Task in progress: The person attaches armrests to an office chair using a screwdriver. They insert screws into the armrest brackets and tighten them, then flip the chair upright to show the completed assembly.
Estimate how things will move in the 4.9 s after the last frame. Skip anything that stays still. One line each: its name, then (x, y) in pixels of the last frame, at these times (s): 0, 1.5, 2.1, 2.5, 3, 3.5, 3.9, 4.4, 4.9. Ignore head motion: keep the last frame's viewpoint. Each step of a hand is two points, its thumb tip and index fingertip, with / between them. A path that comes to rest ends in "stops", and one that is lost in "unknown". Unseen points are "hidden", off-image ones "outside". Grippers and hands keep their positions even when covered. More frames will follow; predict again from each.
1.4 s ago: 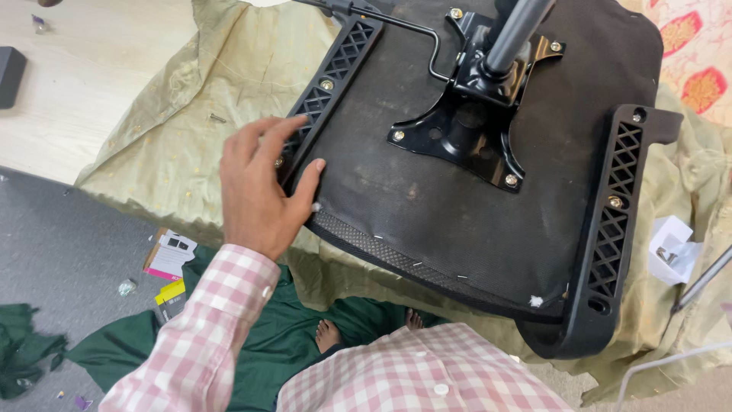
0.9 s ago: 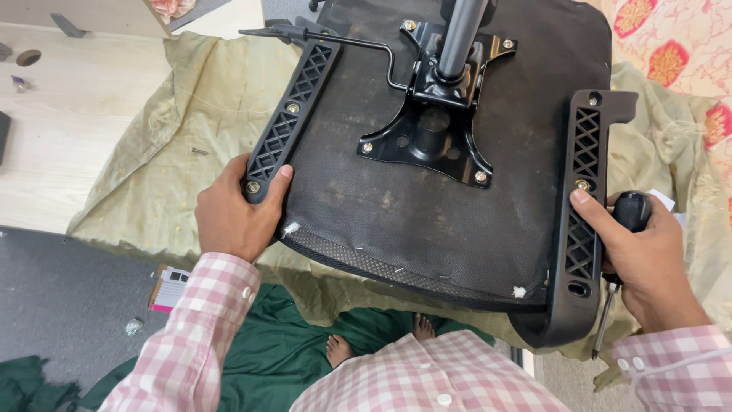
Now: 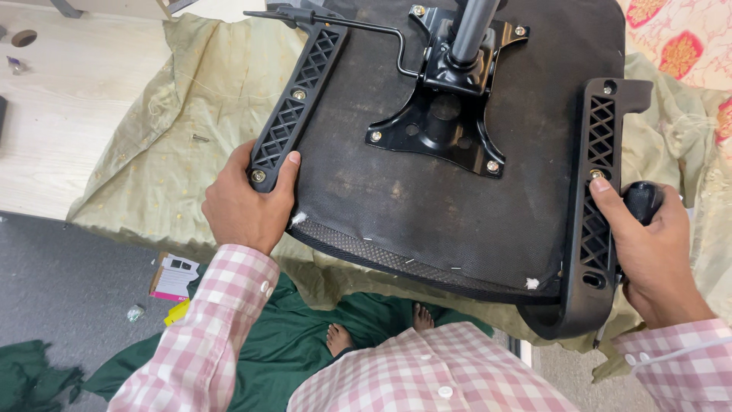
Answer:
black-handled screwdriver: (636, 223) (635, 220) (618, 292) (627, 281) (620, 283) (617, 342) (598, 353) (604, 337) (609, 339)
right hand: (601, 186)/(621, 195) (575, 194)/(600, 183) (563, 268)/(613, 228) (561, 259)/(613, 207) (571, 254)/(595, 215) (593, 312)/(600, 256) (587, 332)/(591, 265) (554, 347)/(582, 271) (558, 343)/(584, 276)

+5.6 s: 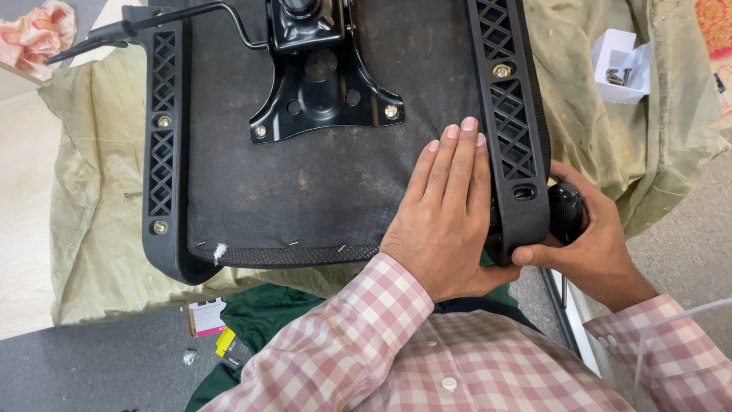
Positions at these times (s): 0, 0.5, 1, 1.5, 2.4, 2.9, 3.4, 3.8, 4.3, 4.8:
black office chair seat with armrests: (324, 96) (325, 97) (306, 110) stops
black-handled screwdriver: (566, 223) (563, 224) (564, 226) (564, 180) (576, 256) (586, 255) (614, 247) (587, 193) (576, 204) (559, 211)
metal screw: (133, 195) (133, 195) (133, 195) (133, 195) (133, 195) (200, 196) (313, 198) (479, 201) (498, 211) (493, 212)
left hand: (515, 270)/(473, 143) (513, 267)/(474, 142) (491, 276)/(433, 155) (131, 221)/(138, 213) (180, 200)/(153, 191) unknown
right hand: (514, 253)/(531, 167) (515, 253)/(536, 163) (537, 218)/(547, 142) (517, 143)/(530, 103) (538, 195)/(569, 153) (550, 194)/(578, 156) (571, 189)/(585, 161) (519, 206)/(521, 181) (522, 217)/(523, 195) (515, 222)/(519, 198)

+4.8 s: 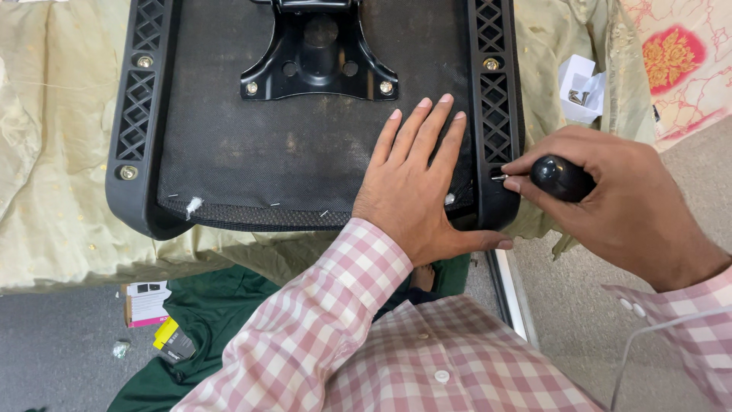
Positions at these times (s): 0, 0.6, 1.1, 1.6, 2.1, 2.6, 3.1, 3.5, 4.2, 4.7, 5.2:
black-handled screwdriver: (560, 180) (606, 137) (651, 94) (632, 94) (650, 94) (633, 84) (650, 87) (628, 64) (641, 87) (640, 102) (645, 101)
left hand: (507, 253)/(452, 114) (511, 241)/(462, 110) (505, 187)/(496, 172) (504, 188)/(496, 173) (525, 174)/(524, 157) (500, 164)/(538, 134) (532, 167)/(546, 144) (534, 160)/(536, 136) (507, 223)/(494, 123) (504, 235)/(493, 121) (504, 237)/(494, 123)
right hand: (518, 190)/(523, 168) (566, 154)/(569, 132) (706, 66)/(682, 31) (667, 70)/(670, 50) (624, 75)/(626, 45) (604, 88)/(611, 55) (668, 83)/(632, 62) (638, 88)/(626, 54) (619, 112)/(644, 76) (647, 110)/(661, 85) (671, 112)/(678, 108)

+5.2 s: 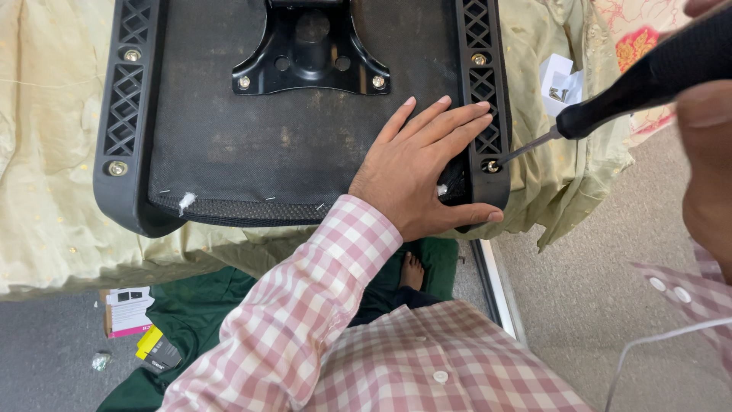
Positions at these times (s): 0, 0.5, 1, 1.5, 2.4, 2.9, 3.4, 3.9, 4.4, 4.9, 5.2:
black-handled screwdriver: (627, 96) (628, 116) (628, 106) (632, 126) (632, 109) (637, 110) (622, 106) (614, 107) (615, 116) (619, 108) (612, 96)
right hand: (651, 106)/(657, 103) (697, 103)/(659, 96) (661, 60)/(598, 42) (707, 83)/(658, 66) (702, 54)/(615, 90) (687, 62)/(635, 86) (703, 68)/(658, 72) (701, 56)/(635, 76) (667, 51)/(620, 40) (714, 49)/(640, 57) (716, 37)/(628, 39)

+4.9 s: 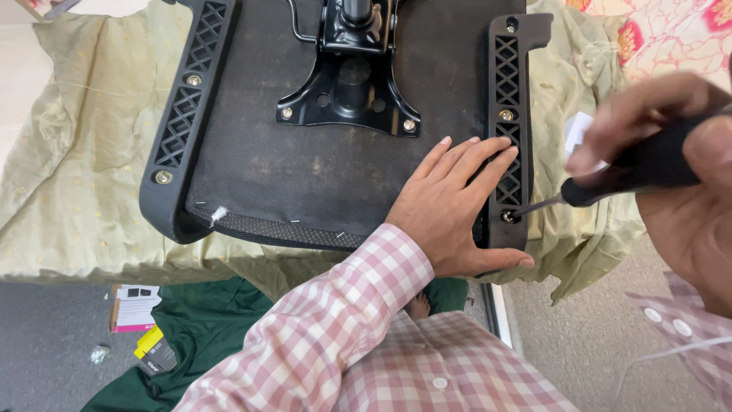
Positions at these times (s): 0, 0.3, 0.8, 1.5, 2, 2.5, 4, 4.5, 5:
black-handled screwdriver: (629, 172) (623, 161) (622, 163) (624, 162) (630, 156) (596, 137) (602, 196) (607, 189) (603, 199)
left hand: (528, 265)/(508, 147) (530, 269)/(509, 144) (533, 242)/(526, 166) (513, 255)/(523, 160) (515, 235)/(511, 202) (510, 219)/(503, 202) (513, 242)/(501, 230) stops
right hand: (720, 130)/(652, 128) (720, 121)/(641, 111) (700, 141)/(642, 113) (633, 177)/(644, 101) (648, 113)/(660, 52) (603, 145)/(605, 100) (578, 224)/(664, 140) (563, 209)/(708, 126) (563, 220)/(698, 150)

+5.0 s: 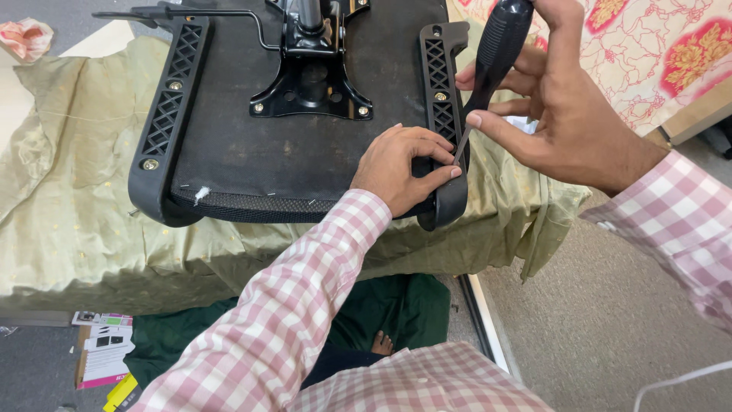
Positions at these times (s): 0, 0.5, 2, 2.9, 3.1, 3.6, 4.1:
black-handled screwdriver: (487, 78) (490, 80) (505, 85) (492, 84) (483, 90) (492, 98) (504, 100)
left hand: (456, 171)/(447, 166) (456, 174)/(451, 167) (456, 173)/(453, 165) (459, 180)/(451, 161) (463, 197)/(450, 155) (462, 196)/(450, 155) (461, 186)/(450, 168)
right hand: (474, 117)/(516, 9) (468, 118)/(518, 10) (500, 105)/(553, 3) (494, 101)/(523, 13) (490, 113)/(510, 23) (494, 120)/(519, 41) (481, 123)/(536, 31)

